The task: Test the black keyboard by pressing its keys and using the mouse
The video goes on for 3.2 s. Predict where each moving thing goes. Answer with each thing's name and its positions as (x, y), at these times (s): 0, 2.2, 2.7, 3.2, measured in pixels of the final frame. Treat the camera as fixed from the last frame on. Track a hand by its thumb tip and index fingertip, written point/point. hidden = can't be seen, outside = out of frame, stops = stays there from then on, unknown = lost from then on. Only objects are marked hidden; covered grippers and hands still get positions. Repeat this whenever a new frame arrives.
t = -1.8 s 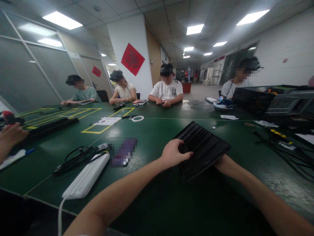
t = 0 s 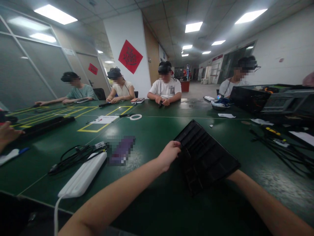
black keyboard-like gridded panel: (204, 156) (205, 156) (204, 156) (197, 147)
left hand: (182, 149)/(181, 145) (184, 156)/(187, 155) (185, 151)/(184, 151) (185, 148)/(179, 144)

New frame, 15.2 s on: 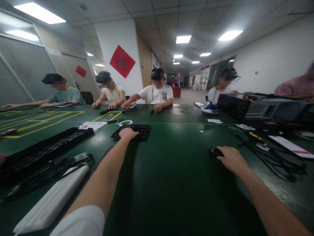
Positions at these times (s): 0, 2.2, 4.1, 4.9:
black keyboard-like gridded panel: (132, 132) (197, 164) (196, 163) (161, 132)
left hand: (139, 132)/(131, 134) (178, 157)/(177, 159) (180, 161)/(178, 157) (158, 135)/(151, 139)

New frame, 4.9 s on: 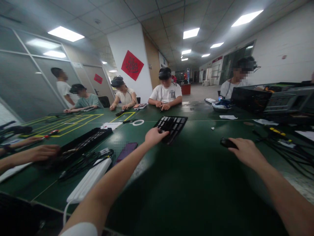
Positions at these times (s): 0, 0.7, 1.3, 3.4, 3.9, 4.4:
black keyboard-like gridded panel: (170, 128) (162, 125) (203, 154) (204, 157) stops
black computer mouse: (228, 144) (213, 146) hidden hidden hidden hidden
left hand: (168, 132)/(161, 135) (162, 128)/(155, 132) (193, 159)/(186, 149) (191, 153)/(187, 158) (185, 151)/(184, 151) (193, 157)/(187, 151)
right hand: (231, 146)/(229, 140) (214, 150)/(211, 142) unknown

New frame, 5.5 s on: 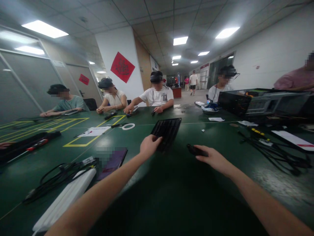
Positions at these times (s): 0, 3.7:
black keyboard-like gridded panel: (166, 134) (188, 157)
left hand: (161, 138)/(156, 142) (181, 159)/(174, 151)

